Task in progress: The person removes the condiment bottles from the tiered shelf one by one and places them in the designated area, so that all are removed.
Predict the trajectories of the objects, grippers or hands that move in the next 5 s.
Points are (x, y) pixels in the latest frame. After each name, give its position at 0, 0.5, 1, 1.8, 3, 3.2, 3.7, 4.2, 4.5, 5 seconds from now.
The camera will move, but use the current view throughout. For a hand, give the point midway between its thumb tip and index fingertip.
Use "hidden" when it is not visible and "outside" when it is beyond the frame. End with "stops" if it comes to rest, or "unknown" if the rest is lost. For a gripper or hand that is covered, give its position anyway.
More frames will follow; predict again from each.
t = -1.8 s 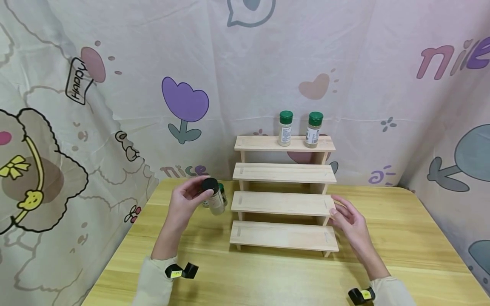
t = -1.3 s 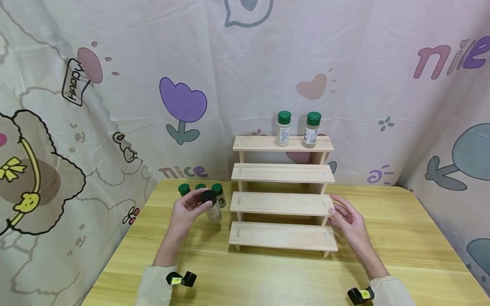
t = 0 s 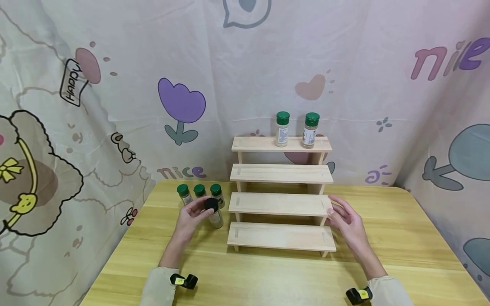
left hand: (204, 205) (201, 200) (212, 188) (237, 165) (264, 125) (268, 120) (276, 114) (280, 116) (279, 117) (272, 121)

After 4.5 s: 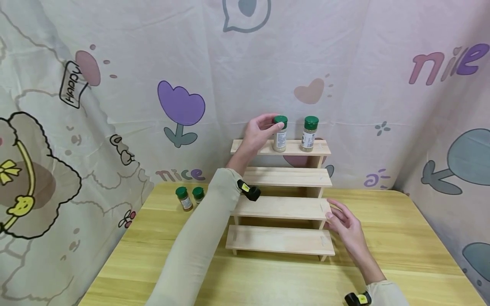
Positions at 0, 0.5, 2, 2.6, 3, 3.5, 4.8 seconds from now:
green-capped spice bottle: (280, 133) (275, 137) (237, 169) (216, 183) (201, 191) (189, 200) (195, 214)
left hand: (278, 120) (271, 123) (229, 157) (207, 172) (191, 181) (178, 191) (185, 208)

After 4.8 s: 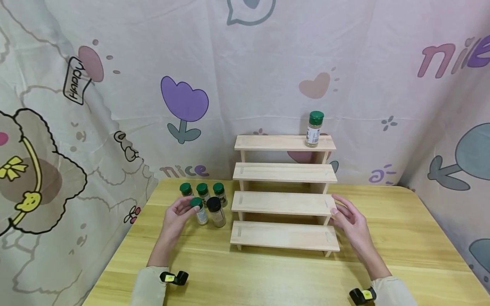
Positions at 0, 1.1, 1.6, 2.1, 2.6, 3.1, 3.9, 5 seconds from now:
left hand: (189, 204) (186, 199) (196, 186) (225, 176) (247, 165) (267, 147) (297, 122) (315, 116)

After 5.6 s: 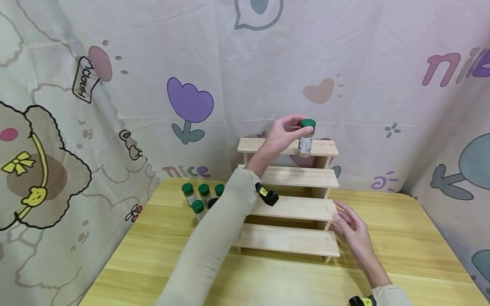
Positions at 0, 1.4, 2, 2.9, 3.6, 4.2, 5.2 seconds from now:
green-capped spice bottle: (306, 139) (269, 161) (245, 176) (200, 191) (178, 198) (180, 204) (183, 211)
left hand: (307, 124) (265, 149) (239, 166) (188, 183) (166, 192) (168, 201) (174, 206)

